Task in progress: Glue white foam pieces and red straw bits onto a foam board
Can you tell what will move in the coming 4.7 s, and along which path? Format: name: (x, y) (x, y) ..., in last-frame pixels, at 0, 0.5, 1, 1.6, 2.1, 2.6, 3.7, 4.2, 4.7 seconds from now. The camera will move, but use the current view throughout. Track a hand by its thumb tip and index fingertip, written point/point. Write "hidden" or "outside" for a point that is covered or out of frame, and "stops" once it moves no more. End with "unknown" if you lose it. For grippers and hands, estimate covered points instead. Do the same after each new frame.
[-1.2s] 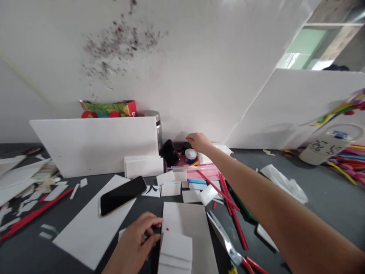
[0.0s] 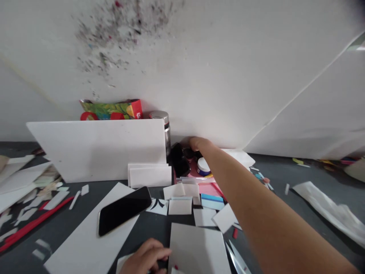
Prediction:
thin paintbrush: hidden hidden (195, 146) (210, 160) (196, 149) (185, 149) hidden hidden (194, 156)

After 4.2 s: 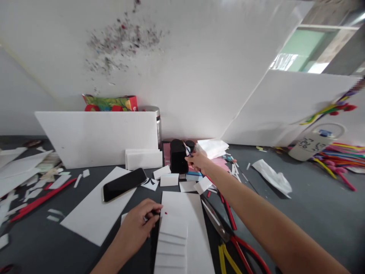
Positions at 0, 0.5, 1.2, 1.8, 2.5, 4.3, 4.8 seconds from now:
black smartphone with screen that lights up: hidden (168, 142) (145, 150) stops
thin paintbrush: hidden (180, 139) (157, 150) (195, 160) hidden (190, 160) (190, 160)
scissors with red and yellow handles: (224, 234) (224, 234) (224, 234) (224, 234) (224, 234) (235, 226) (208, 227)
left hand: (159, 213)/(164, 211) (159, 214)/(164, 210) (157, 214)/(164, 211) (158, 215)/(164, 211) (159, 213)/(164, 210) (143, 214)/(151, 199) (162, 213)/(165, 211)

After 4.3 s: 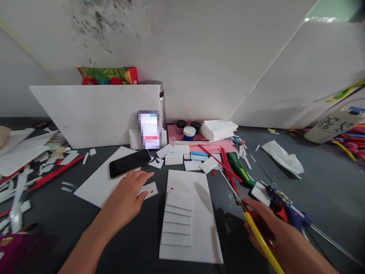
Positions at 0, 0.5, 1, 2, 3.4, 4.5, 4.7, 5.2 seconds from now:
scissors with red and yellow handles: (241, 202) (212, 200) (204, 202) (213, 198) (211, 203) (210, 208) stops
left hand: (149, 188)/(157, 175) (168, 188)/(171, 187) (172, 189)/(169, 193) (175, 196)/(173, 196) (171, 193)/(182, 193) (172, 194)/(181, 196) stops
right hand: (249, 223)/(241, 203) (219, 224)/(211, 198) (218, 215)/(203, 199) (231, 208)/(212, 191) (227, 214)/(208, 199) (226, 220)/(207, 203) (225, 223)/(206, 204) unknown

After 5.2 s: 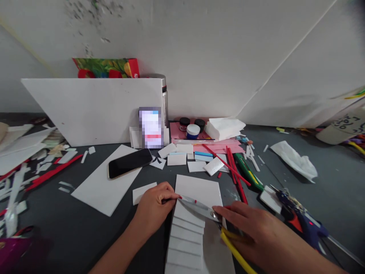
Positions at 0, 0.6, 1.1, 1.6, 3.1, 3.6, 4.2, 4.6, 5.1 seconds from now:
scissors with red and yellow handles: (214, 216) (213, 216) (213, 218) (213, 220) (237, 212) (240, 215) (245, 215) (244, 212) (244, 212)

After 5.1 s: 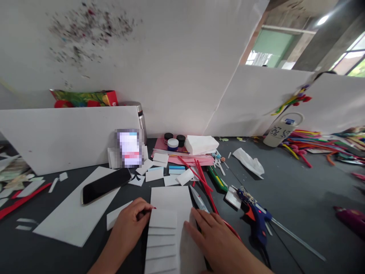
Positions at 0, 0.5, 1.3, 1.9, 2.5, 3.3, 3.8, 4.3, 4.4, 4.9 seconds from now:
left hand: (152, 210)/(155, 215) (153, 210)/(154, 215) (150, 210)/(155, 215) (146, 208)/(152, 204) (154, 226)/(157, 208) stops
right hand: outside/(184, 224) outside/(184, 224) (194, 267)/(183, 220) (169, 193)/(170, 187) (170, 230)/(167, 210) (169, 225)/(166, 213) stops

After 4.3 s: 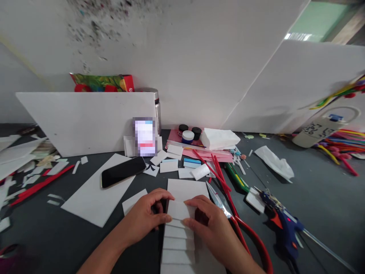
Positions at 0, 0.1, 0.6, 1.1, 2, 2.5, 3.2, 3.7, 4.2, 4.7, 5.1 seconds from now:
left hand: (171, 218)/(175, 201) (171, 218)/(175, 202) (171, 217)/(176, 200) (171, 207)/(175, 197) (171, 206)/(174, 197) (172, 205)/(173, 197) (171, 203)/(173, 198) (172, 204)/(173, 199) (167, 202)/(175, 199) stops

